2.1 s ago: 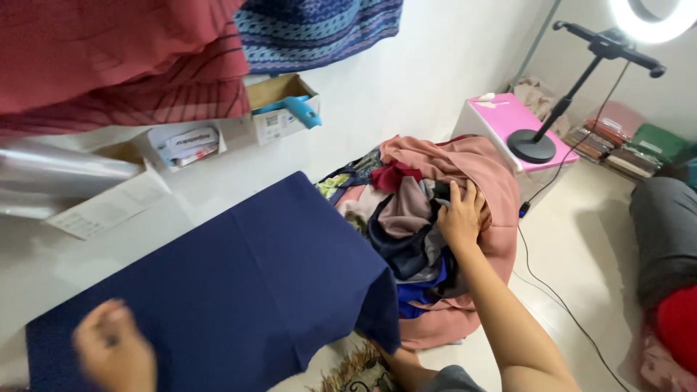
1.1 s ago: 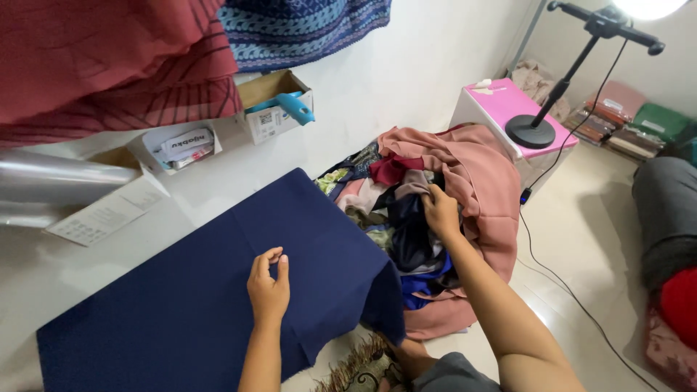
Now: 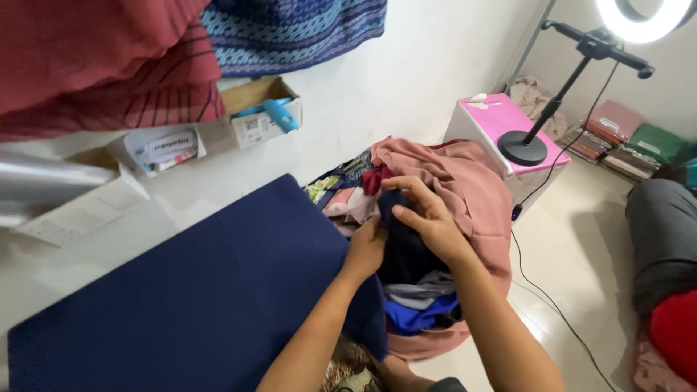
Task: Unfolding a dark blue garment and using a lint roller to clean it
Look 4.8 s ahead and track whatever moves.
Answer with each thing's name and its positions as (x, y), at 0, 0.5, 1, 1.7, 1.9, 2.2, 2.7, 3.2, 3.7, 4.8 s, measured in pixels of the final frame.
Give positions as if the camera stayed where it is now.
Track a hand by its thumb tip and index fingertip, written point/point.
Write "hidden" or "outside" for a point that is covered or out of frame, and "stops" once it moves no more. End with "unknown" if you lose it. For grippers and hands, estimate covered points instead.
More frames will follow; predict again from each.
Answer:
dark blue satin garment: (405, 240) (342, 206) (245, 230) (177, 387) (182, 386) (216, 366) (245, 362) (267, 332) (266, 349) outside
left hand: (388, 225)/(391, 212) (287, 184)/(299, 170) (49, 254)/(50, 225) outside outside outside outside (165, 328)/(148, 320) (128, 323)/(125, 322) outside
right hand: (391, 214)/(387, 180) (404, 256)/(404, 226) (419, 212)/(402, 174) (319, 344)/(289, 301) (305, 297)/(308, 276) (307, 271)/(333, 272) (358, 225)/(358, 229) (357, 225)/(364, 228) (357, 250)/(358, 240) (347, 189)/(344, 179)

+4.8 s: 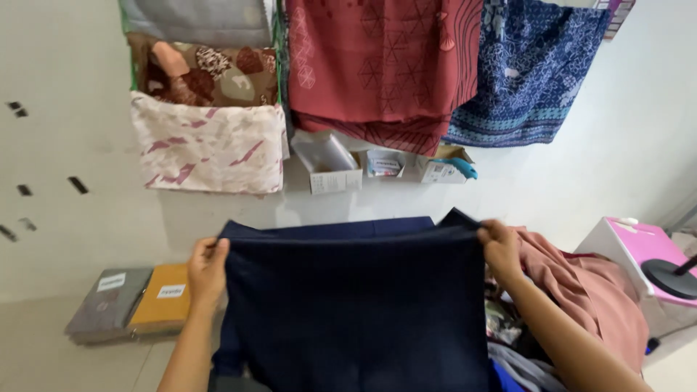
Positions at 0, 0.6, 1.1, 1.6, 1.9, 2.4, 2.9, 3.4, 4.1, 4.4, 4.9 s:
dark blue satin garment: (357, 305) (350, 290) (349, 293) (350, 274) (352, 270) (365, 286) (368, 299) (375, 294) (350, 263) (343, 264) (342, 264)
left hand: (223, 240)/(218, 240) (258, 264)/(253, 269) (256, 259)/(251, 262) (242, 239)/(241, 244) (228, 239)/(227, 242) (218, 254)/(216, 252) (200, 262)/(199, 263) (171, 272)/(166, 266) (231, 223)/(227, 221) (254, 226)/(249, 229) (280, 236)/(275, 226)
right hand: (479, 229)/(480, 221) (438, 253)/(439, 250) (424, 238)/(430, 241) (448, 219)/(448, 220) (455, 218)/(460, 215) (485, 235)/(487, 223) (499, 245)/(504, 235) (541, 230)/(569, 225) (456, 203)/(451, 206) (426, 212)/(422, 212) (382, 229)/(380, 226)

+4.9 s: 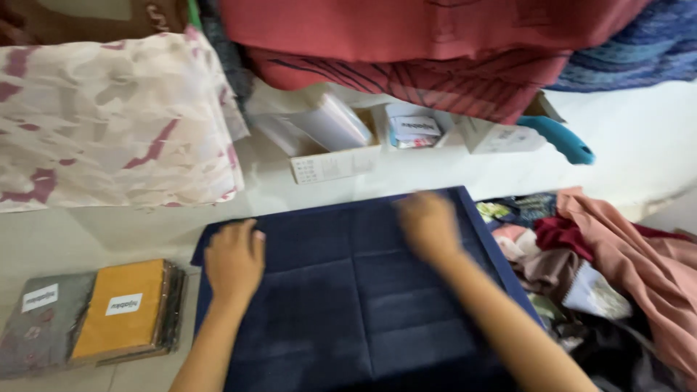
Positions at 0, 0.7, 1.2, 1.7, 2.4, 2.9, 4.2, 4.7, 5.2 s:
dark blue satin garment: (359, 296) (366, 322) stops
blue lint roller: (559, 136) (559, 136) (559, 136) (530, 113) (364, 361) (234, 314) (298, 292) (343, 298) (299, 238)
left hand: (261, 236)/(252, 221) (291, 256)/(277, 236) (289, 252)/(269, 230) (244, 320)/(238, 304) (224, 334)/(226, 315) (194, 345)/(188, 318) (235, 339)/(227, 312) stops
right hand: (406, 213)/(403, 207) (420, 253)/(426, 223) (526, 245)/(532, 229) (547, 130)/(551, 112) (414, 379)/(393, 346) (269, 330)/(249, 306) (323, 313)/(317, 290) (364, 319)/(361, 295) (321, 267)/(319, 245)

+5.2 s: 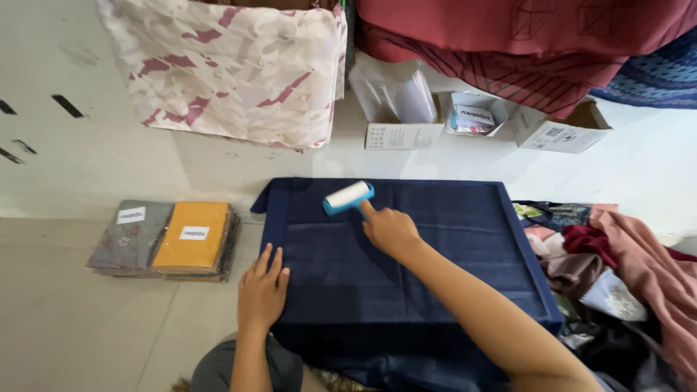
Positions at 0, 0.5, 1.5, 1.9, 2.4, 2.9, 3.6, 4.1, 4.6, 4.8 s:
blue lint roller: (351, 199) (431, 293) (453, 309) (430, 218) (444, 245) (463, 229) (499, 301) (485, 191) (522, 287) (531, 305)
right hand: (366, 226)/(367, 208) (454, 302)/(454, 284) (478, 319)/(472, 294) (444, 237)/(451, 226) (466, 265)/(469, 250) (480, 245)/(485, 233) (528, 302)/(522, 283) (498, 210)/(503, 196) (550, 290)/(544, 275) (563, 305)/(554, 289)

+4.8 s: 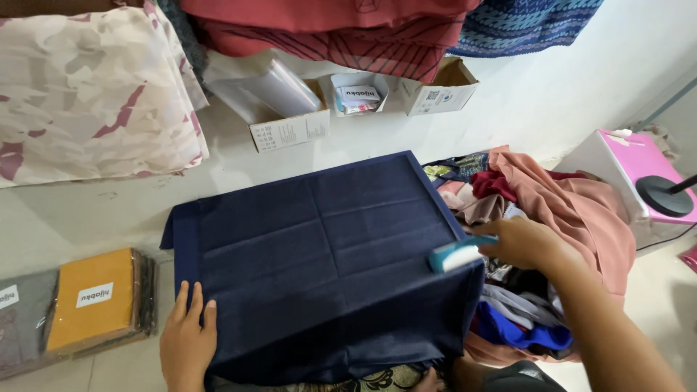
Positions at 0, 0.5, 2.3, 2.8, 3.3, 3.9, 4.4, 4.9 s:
dark blue satin garment: (338, 267) (338, 267) (338, 267) (338, 267) (338, 267) (338, 267) (334, 294) (343, 303)
blue lint roller: (458, 254) (405, 155) (457, 74) stops
right hand: (481, 246)/(472, 234) (420, 168)/(422, 154) (466, 88)/(470, 76) (464, 86)/(467, 79) (479, 159)/(478, 148) (465, 274)/(460, 266) (452, 271)/(454, 266) (465, 288)/(478, 281)

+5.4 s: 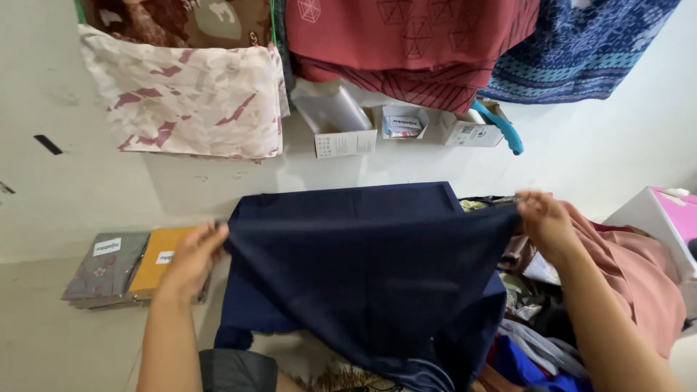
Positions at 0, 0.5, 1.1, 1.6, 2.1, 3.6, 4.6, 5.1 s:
dark blue satin garment: (370, 278) (364, 232) (365, 237) (366, 252) (367, 260) (363, 252) stops
blue lint roller: (495, 124) (495, 124) (495, 124) (495, 124) (495, 124) (495, 124) (297, 263) (370, 281)
left hand: (226, 230)/(225, 228) (256, 183)/(253, 186) (272, 191)/(266, 193) (257, 205)/(244, 204) (293, 285)/(282, 299) (266, 278)/(255, 259) (250, 272)/(246, 258) (265, 277)/(251, 262)
right hand: (518, 204)/(517, 195) (466, 170)/(459, 165) (452, 179)/(456, 176) (486, 213)/(485, 211) (476, 276)/(491, 282) (526, 141)/(528, 140) (328, 274)/(314, 265) (402, 282)/(377, 277)

